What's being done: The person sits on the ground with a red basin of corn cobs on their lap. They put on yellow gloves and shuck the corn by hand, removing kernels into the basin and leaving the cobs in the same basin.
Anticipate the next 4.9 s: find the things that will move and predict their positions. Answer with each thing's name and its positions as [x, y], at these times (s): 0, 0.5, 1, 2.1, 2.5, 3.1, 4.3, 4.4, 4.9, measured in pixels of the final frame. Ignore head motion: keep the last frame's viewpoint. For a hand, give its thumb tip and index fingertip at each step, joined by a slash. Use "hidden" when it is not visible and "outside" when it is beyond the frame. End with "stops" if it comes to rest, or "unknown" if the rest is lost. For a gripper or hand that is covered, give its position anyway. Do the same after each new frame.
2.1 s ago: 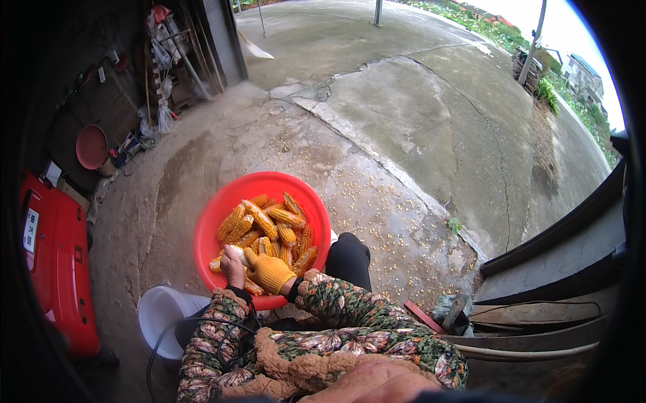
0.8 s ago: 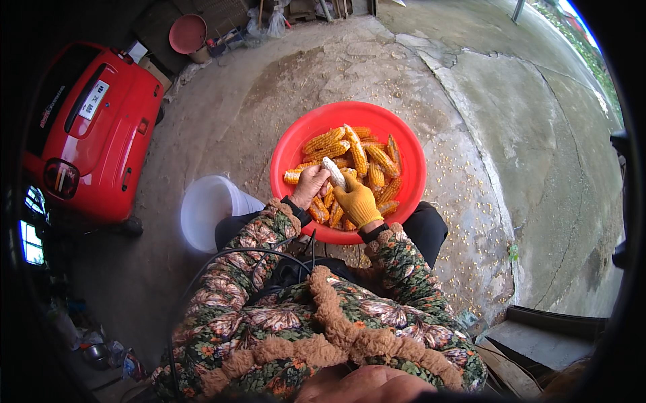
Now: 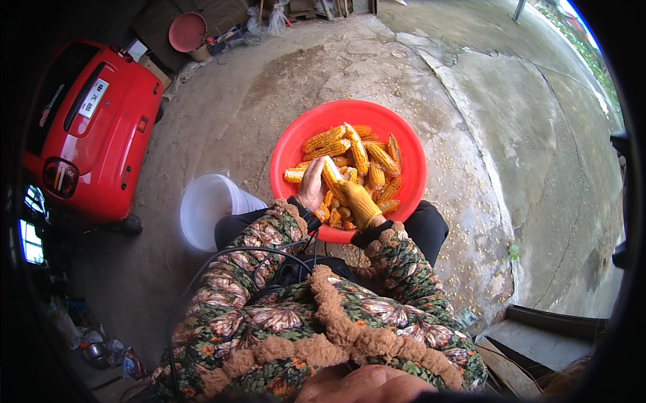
partly shelled corn cob: [334, 178] [331, 177] [330, 182] [329, 187] [331, 190] [333, 194] [359, 177] [356, 174] [349, 179]
left hand: [319, 158]/[330, 161] [315, 154]/[332, 159] [319, 154]/[331, 163] [318, 157]/[329, 164] [322, 158]/[333, 165] [328, 161]/[338, 165] [349, 182]/[360, 185] [347, 180]/[353, 187] [351, 187]/[354, 184]
right hand: [341, 180]/[336, 193] [338, 181]/[331, 191] [336, 182]/[324, 183] [331, 191]/[335, 188] [333, 189]/[335, 187] [338, 187]/[337, 182] [383, 160]/[368, 164] [376, 158]/[364, 161] [369, 161]/[359, 169]

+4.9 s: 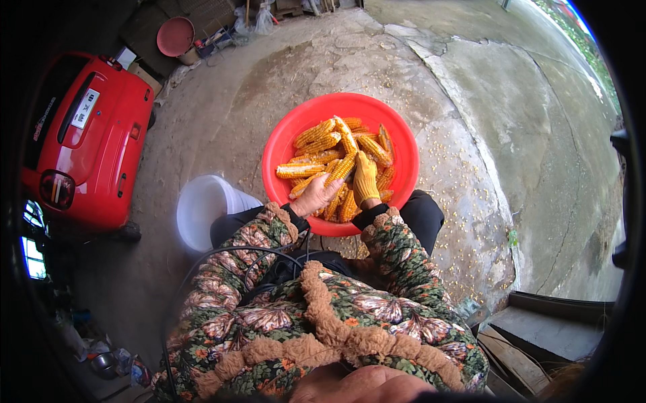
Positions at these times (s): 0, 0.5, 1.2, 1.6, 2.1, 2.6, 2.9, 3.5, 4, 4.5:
left hand: [342, 179]/[345, 176] [341, 184]/[342, 179] [337, 187]/[334, 179] [336, 182]/[336, 177] [336, 189]/[336, 181] [335, 187]/[335, 177] [335, 192]/[330, 182] stops
right hand: [360, 152]/[350, 161] [356, 160]/[348, 167] [348, 165]/[341, 169] [354, 160]/[344, 167] [348, 164]/[339, 171] [351, 162]/[345, 169] [347, 165]/[341, 173] [354, 159]/[347, 167] stops

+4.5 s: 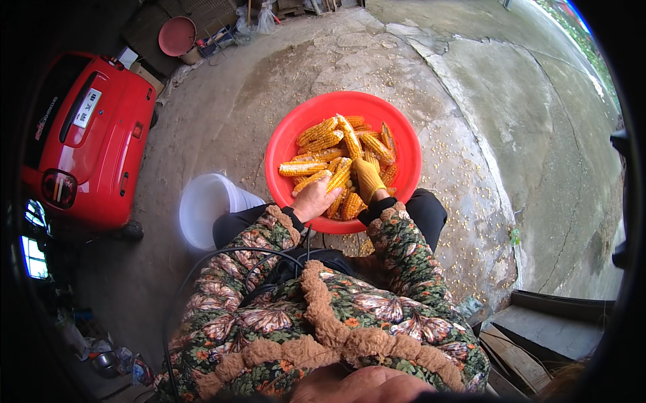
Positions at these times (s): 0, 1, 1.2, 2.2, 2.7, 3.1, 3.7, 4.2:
left hand: [338, 189]/[332, 177] [338, 188]/[333, 178] [338, 184]/[332, 174] [338, 178]/[339, 173] [344, 184]/[340, 178] [340, 184]/[338, 179] [335, 180]/[334, 175] [335, 175]/[340, 178]

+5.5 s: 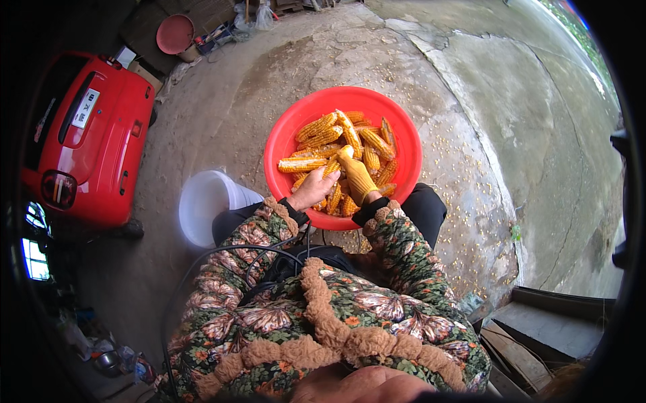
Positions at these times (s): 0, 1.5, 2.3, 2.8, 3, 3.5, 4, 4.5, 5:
partly shelled corn cob: [335, 164] [336, 167] [337, 169] [336, 170] [337, 169] [338, 169] [330, 166] [341, 179] [341, 178]
right hand: [342, 151]/[340, 164] [342, 159]/[342, 167] [339, 170]/[344, 151] [338, 166]/[340, 158] [341, 160]/[342, 157] [352, 150]/[340, 163] [354, 144]/[344, 150] [358, 148]/[351, 151] [365, 150]/[358, 151]

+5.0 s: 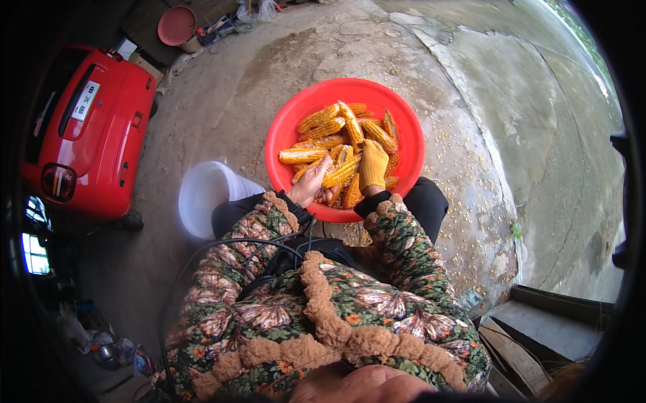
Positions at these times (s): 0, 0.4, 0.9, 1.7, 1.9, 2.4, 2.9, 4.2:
partly shelled corn cob: [342, 170] [347, 170] [347, 171] [347, 173] [347, 172] [351, 161] [331, 157] [324, 157]
left hand: [329, 160]/[340, 168] [333, 163]/[342, 168] [338, 166]/[343, 174] [344, 168]/[346, 179] [341, 165]/[344, 175] [326, 156]/[338, 159] [310, 148]/[321, 151] [310, 148]/[316, 147]
right hand: [368, 142]/[360, 143] [369, 147]/[367, 144] [364, 149]/[366, 148] [365, 148]/[365, 144] [366, 149]/[366, 148] [381, 141]/[373, 141] [358, 142]/[354, 153] [326, 178]/[322, 169]

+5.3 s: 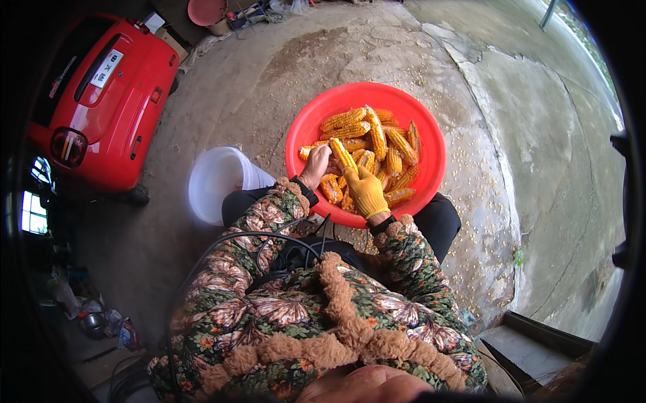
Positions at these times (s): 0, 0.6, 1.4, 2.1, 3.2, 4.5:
left hand: [329, 147]/[338, 149] [332, 150]/[341, 147] [331, 141]/[339, 151] [337, 139]/[341, 148] [343, 146]/[347, 152] [334, 131]/[343, 142]

